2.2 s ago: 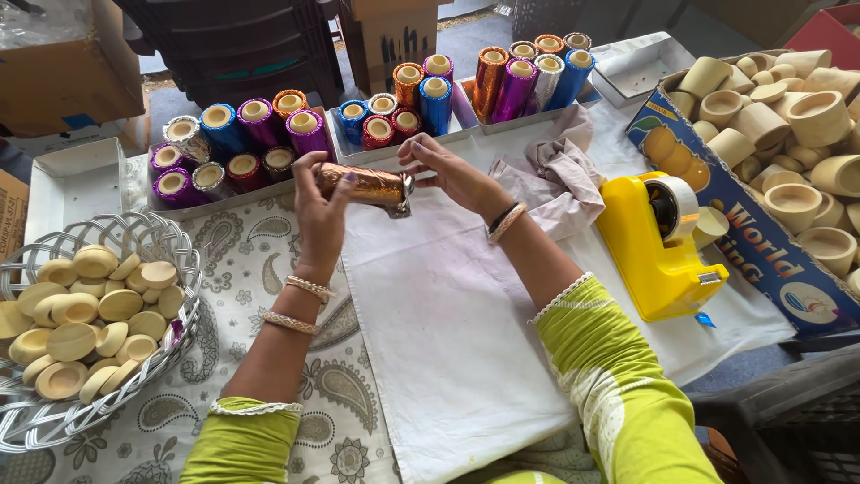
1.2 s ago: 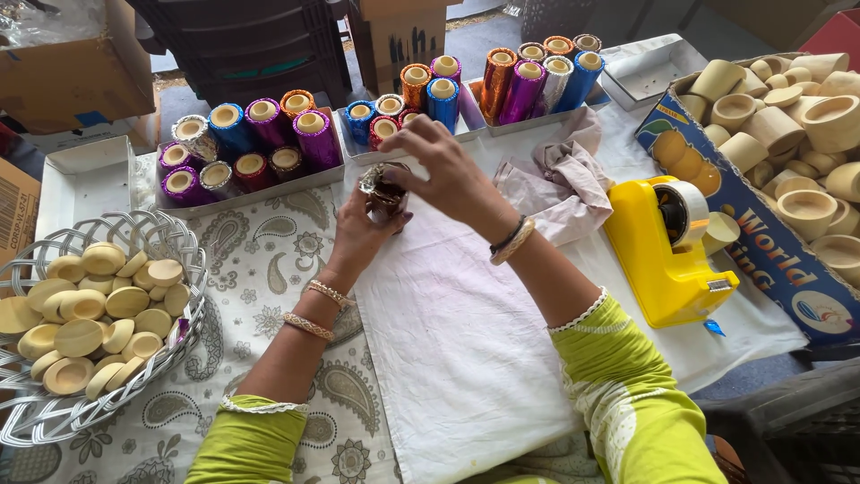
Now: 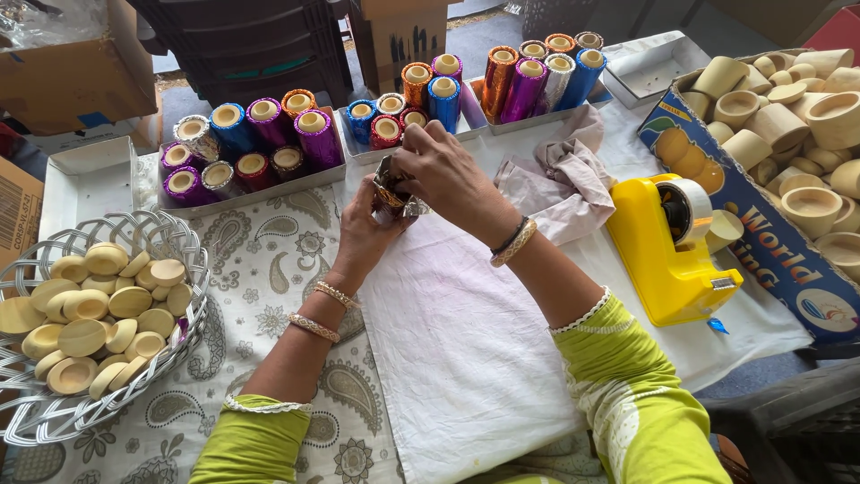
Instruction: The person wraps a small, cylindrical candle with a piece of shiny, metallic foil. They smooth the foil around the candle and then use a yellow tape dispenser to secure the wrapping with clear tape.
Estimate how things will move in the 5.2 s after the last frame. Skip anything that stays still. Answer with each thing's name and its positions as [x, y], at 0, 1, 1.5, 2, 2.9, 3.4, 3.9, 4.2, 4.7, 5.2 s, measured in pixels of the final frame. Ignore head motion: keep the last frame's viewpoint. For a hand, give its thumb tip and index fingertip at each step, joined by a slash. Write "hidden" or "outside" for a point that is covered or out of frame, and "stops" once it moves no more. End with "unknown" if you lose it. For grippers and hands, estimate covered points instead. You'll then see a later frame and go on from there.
copper foil-wrapped cylindrical candle: [392, 192] [396, 196] [393, 203] stops
left hand: [416, 215]/[391, 180] [405, 199]/[395, 179] [387, 193]/[390, 184] [383, 191]/[385, 180] [399, 209]/[387, 182] [392, 209]/[388, 181] [388, 213]/[383, 184] [391, 211]/[388, 183] [391, 215]/[385, 185] [394, 208]/[393, 194]
right hand: [394, 187]/[400, 167] [408, 205]/[401, 167] [391, 187]/[384, 150] [389, 195]/[383, 165] [405, 176]/[394, 158] [408, 182]/[394, 179] [412, 159]/[408, 137] [404, 169]/[399, 167] [399, 211]/[397, 196] [401, 206]/[399, 186]

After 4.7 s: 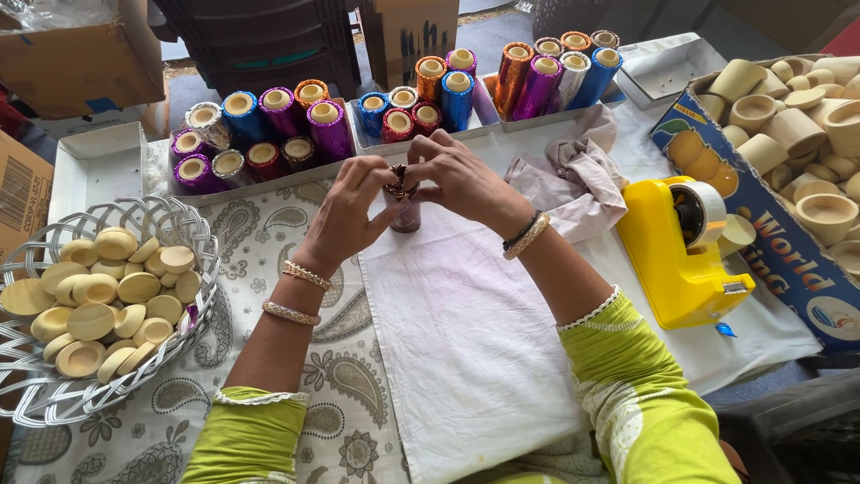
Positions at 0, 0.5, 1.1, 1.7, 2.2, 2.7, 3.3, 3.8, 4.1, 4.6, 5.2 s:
left hand: [400, 209]/[395, 179] [403, 202]/[403, 187] [405, 204]/[402, 190] [414, 209]/[408, 191] [401, 205]/[398, 187] [399, 206]/[394, 179] [397, 208]/[398, 185] stops
right hand: [409, 205]/[407, 190] [411, 200]/[409, 180] [418, 164]/[414, 152] [405, 175]/[415, 166] [399, 174]/[407, 165] [410, 208]/[407, 183] [407, 155]/[409, 155] [406, 189]/[411, 180] [412, 201]/[410, 193] [411, 189]/[411, 177] [411, 200]/[404, 188]

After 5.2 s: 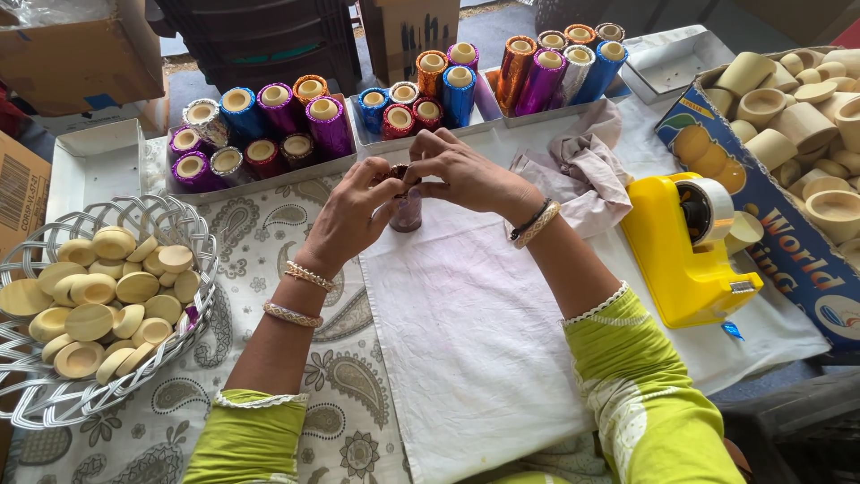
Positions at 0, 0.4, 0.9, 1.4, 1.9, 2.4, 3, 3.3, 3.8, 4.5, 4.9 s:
left hand: [401, 203]/[402, 188] [401, 206]/[400, 191] [399, 206]/[398, 189] [401, 206]/[400, 190] [403, 206]/[389, 175] [402, 207]/[389, 175] [402, 207]/[389, 176] [403, 209]/[390, 179] [396, 201]/[393, 187] [413, 211]/[399, 181] [415, 200]/[403, 183]
right hand: [412, 201]/[405, 189] [415, 189]/[409, 178] [410, 173]/[409, 180] [408, 174]/[411, 174] [399, 168]/[400, 162] [394, 176]/[404, 162] [392, 179]/[398, 163] [411, 186]/[407, 174] [410, 204]/[404, 194] [415, 199]/[410, 188] [420, 187]/[407, 173]

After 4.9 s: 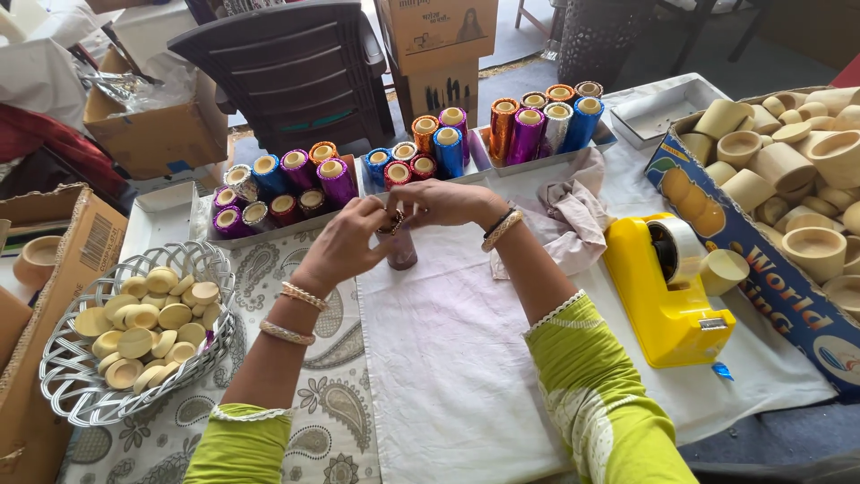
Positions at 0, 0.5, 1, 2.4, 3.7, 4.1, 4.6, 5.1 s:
left hand: [395, 238]/[384, 223] [393, 226]/[390, 216] [380, 219]/[384, 211] [405, 244]/[401, 217] [408, 236]/[408, 223] [411, 241]/[398, 205] [402, 247]/[400, 215] [397, 244]/[397, 217]
right hand: [402, 227]/[392, 215] [397, 219]/[398, 213] [395, 220]/[399, 212] [412, 235]/[405, 213] stops

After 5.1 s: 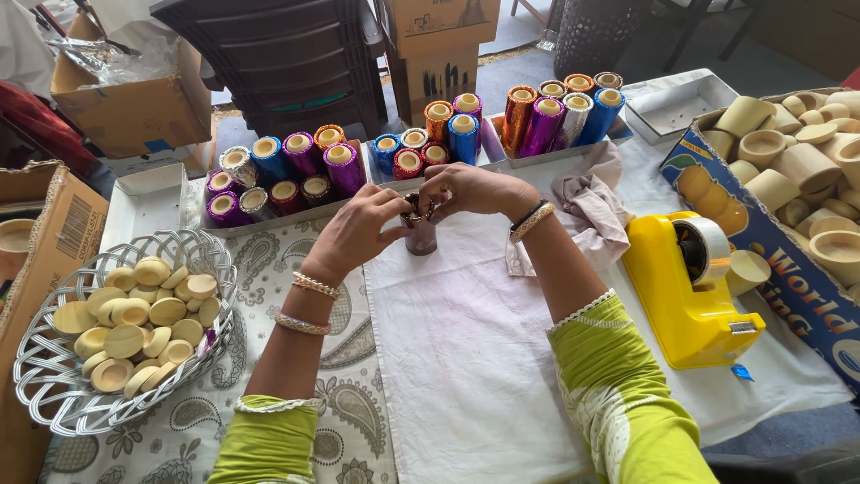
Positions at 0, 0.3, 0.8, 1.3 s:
left hand: [410, 236]/[410, 208] [411, 234]/[410, 207] [417, 239]/[414, 185] [417, 239]/[410, 178]
right hand: [431, 226]/[419, 210] [431, 226]/[420, 210] [438, 220]/[426, 195] [436, 199]/[426, 187]

